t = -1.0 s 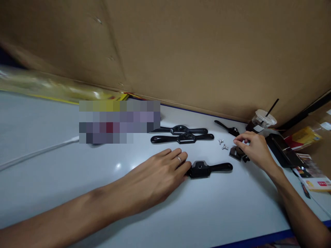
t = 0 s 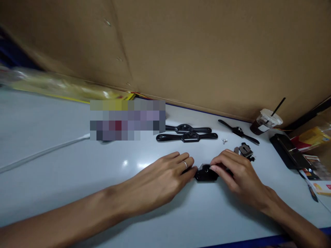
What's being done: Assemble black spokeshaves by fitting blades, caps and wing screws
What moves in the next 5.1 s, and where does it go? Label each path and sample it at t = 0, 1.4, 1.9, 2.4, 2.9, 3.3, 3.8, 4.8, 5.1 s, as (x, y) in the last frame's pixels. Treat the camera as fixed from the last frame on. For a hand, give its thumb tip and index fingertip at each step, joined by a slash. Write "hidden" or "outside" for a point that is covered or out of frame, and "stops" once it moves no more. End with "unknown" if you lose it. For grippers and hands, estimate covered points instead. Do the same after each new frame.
right hand: (212, 164)/(210, 171) (204, 167)/(202, 170) (215, 168)/(202, 169) (208, 167)/(202, 174) (206, 170)/(202, 173) (205, 169)/(204, 171) (211, 160)/(215, 176) (211, 166)/(214, 179) (208, 169)/(210, 182)

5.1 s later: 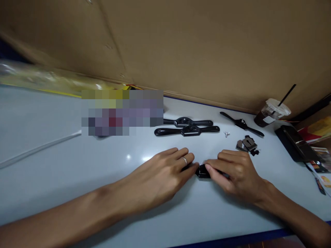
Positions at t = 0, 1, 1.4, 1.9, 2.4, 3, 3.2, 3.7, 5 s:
left hand: (189, 169)/(193, 172) (190, 170)/(194, 171) (187, 169)/(194, 173) (188, 170)/(203, 163) (187, 170)/(197, 169) (186, 168)/(197, 169) (187, 169)/(198, 168) (187, 169)/(197, 168) (188, 169)/(195, 170)
right hand: (210, 163)/(212, 177) (217, 159)/(215, 166) (223, 177)/(212, 166) (224, 174)/(211, 162) (224, 169)/(218, 173) (213, 163)/(212, 165) (226, 174)/(215, 165) (225, 173)/(221, 175) (222, 175)/(213, 170)

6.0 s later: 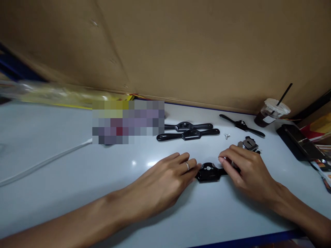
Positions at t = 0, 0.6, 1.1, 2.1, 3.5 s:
left hand: (189, 173)/(195, 177) (188, 173)/(195, 177) (189, 172)/(196, 177) (187, 173)/(194, 178) (188, 173)/(199, 170)
right hand: (223, 158)/(220, 165) (218, 161)/(217, 169) (208, 165)/(213, 174) (208, 166)/(206, 171) (231, 145)/(242, 160)

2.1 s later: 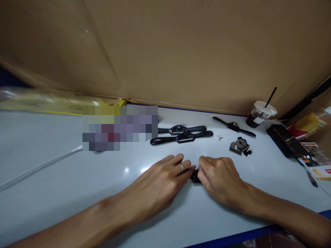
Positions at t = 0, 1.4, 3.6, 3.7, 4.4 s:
black spokeshave body: (197, 177) (203, 176) (233, 124) (233, 127) (229, 131)
black spokeshave cap: (196, 174) (196, 174) (234, 123) (234, 125) hidden
silver wing screw: hidden (202, 170) (234, 122) (235, 123) hidden
left hand: (181, 176)/(189, 180) (182, 175)/(194, 172) unknown
right hand: (202, 168)/(201, 172) (223, 146)/(234, 160) (241, 133)/(240, 129) (242, 134)/(241, 131) (222, 145)/(215, 137)

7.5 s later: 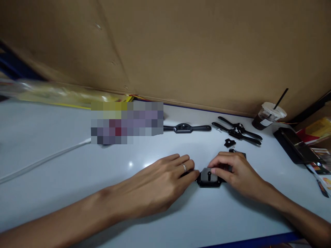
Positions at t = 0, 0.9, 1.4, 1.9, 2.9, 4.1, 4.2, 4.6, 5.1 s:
black spokeshave cap: (232, 152) (233, 156) (209, 172) (207, 178) stops
silver wing screw: (232, 148) (232, 148) (232, 148) (232, 148) (217, 165) (207, 172) (205, 172) (205, 172) (211, 172)
right hand: (212, 169)/(208, 174) (231, 155)/(244, 163) (214, 169)/(215, 176) (246, 135)/(245, 140) (215, 167)/(219, 164) (208, 168)/(206, 176) (208, 169)/(206, 177) (207, 168)/(208, 178) (212, 165)/(219, 177)

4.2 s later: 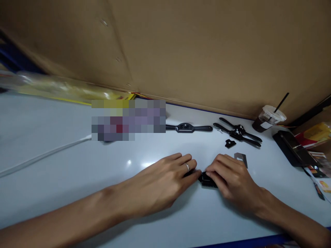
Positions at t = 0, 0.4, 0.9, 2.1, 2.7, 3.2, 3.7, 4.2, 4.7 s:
left hand: (186, 177)/(197, 178) (188, 178)/(197, 179) (185, 177)/(198, 179) (184, 178)/(197, 179) (184, 180)/(194, 182) (188, 178)/(200, 173) (188, 179)/(191, 180) (188, 178)/(196, 175) (187, 177)/(201, 169)
right hand: (209, 169)/(207, 177) (208, 168)/(209, 178) (214, 165)/(220, 177) (219, 164)/(208, 163) (219, 169)/(217, 170) (220, 182)/(210, 176) (224, 180)/(220, 183) (225, 180)/(214, 175) (224, 180)/(213, 176)

